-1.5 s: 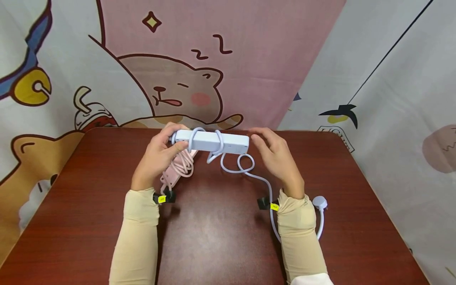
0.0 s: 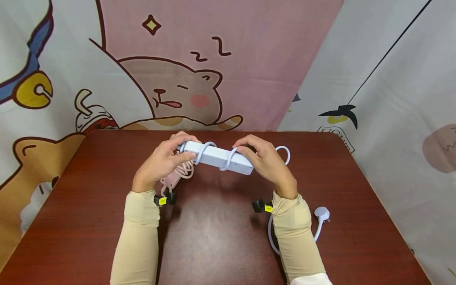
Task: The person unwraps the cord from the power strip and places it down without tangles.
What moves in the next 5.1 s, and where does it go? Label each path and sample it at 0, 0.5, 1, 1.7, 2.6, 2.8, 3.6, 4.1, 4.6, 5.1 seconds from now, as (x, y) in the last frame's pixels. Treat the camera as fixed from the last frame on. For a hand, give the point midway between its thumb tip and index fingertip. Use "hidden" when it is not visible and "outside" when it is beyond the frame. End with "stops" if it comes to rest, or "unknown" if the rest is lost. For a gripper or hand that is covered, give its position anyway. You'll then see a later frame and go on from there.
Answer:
light blue power strip with cord: (217, 157) (213, 151) (206, 142) (200, 133) (203, 136) (205, 138) (210, 150) (207, 149) (199, 136) (199, 134)
left hand: (203, 150) (197, 146) (191, 138) (184, 131) (184, 131) (185, 133) (194, 144) (192, 142) (183, 133) (181, 132)
right hand: (240, 149) (245, 145) (244, 149) (248, 148) (246, 151) (248, 150) (258, 137) (258, 136) (247, 149) (247, 153)

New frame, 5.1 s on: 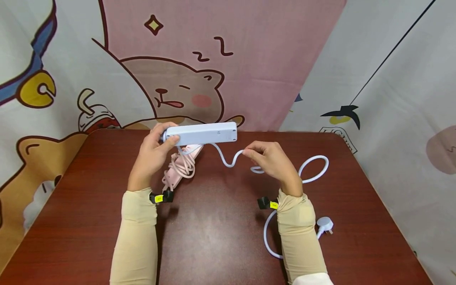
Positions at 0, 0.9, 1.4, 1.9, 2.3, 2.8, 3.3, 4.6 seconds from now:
light blue power strip with cord: (201, 134) (210, 149) (206, 147) (204, 148) (202, 148) (194, 151) (199, 154) (214, 163)
left hand: (183, 132) (191, 140) (190, 139) (191, 141) (190, 141) (185, 138) (187, 138) (195, 147)
right hand: (249, 153) (267, 135) (267, 134) (270, 131) (274, 128) (276, 127) (273, 133) (270, 139)

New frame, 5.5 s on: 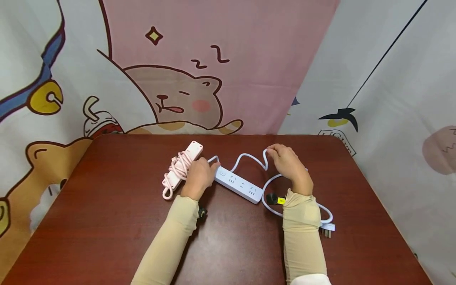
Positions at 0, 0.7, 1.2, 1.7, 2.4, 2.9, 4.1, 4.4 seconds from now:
pink power strip with cord: (182, 165) (182, 165) (181, 165) (176, 162) (183, 135) (219, 168) (220, 176) (220, 173)
left hand: (219, 167) (171, 169) (176, 185) (167, 171) (162, 137) (199, 158) (203, 163) (201, 160)
right hand: (273, 149) (236, 149) (202, 145) (200, 150) (227, 127) (233, 147) (232, 156) (235, 149)

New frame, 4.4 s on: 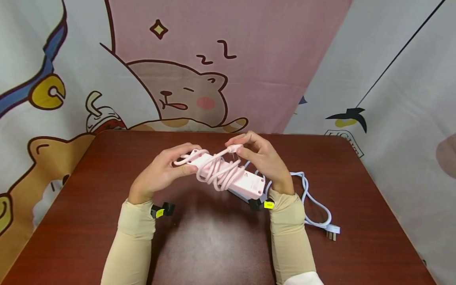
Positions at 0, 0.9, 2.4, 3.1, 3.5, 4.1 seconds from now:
pink power strip with cord: (225, 174) (198, 126) (207, 141) (205, 142) (198, 136) (188, 126)
left hand: (206, 160) (180, 127) (186, 136) (186, 137) (179, 133) (168, 127)
right hand: (240, 149) (243, 144) (268, 134) (277, 127) (281, 128) (288, 129)

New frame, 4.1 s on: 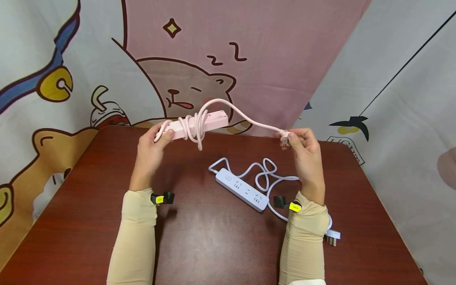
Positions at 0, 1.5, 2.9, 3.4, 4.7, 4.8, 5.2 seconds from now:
pink power strip with cord: (197, 125) (209, 138) (222, 158) (223, 161) (208, 135) (205, 133) (202, 130)
left hand: (176, 125) (187, 134) (202, 147) (203, 149) (185, 132) (183, 130) (178, 129)
right hand: (296, 133) (314, 168) (246, 147) (246, 150) (256, 148) (257, 148) (260, 148)

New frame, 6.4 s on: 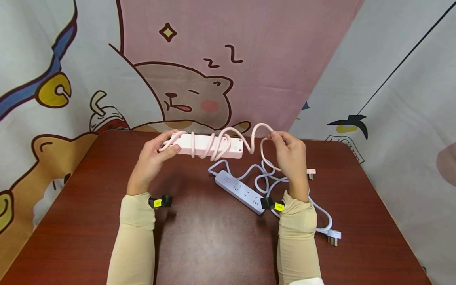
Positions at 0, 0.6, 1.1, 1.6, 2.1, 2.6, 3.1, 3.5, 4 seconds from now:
pink power strip with cord: (209, 146) (209, 145) (203, 137) (197, 130) (193, 126) (194, 126) (198, 130) (207, 141) (214, 157)
left hand: (185, 139) (187, 140) (181, 134) (175, 130) (170, 128) (170, 128) (175, 130) (183, 135) (192, 145)
right hand: (278, 134) (278, 134) (273, 139) (265, 152) (260, 163) (255, 175) (244, 169) (249, 137) (235, 152)

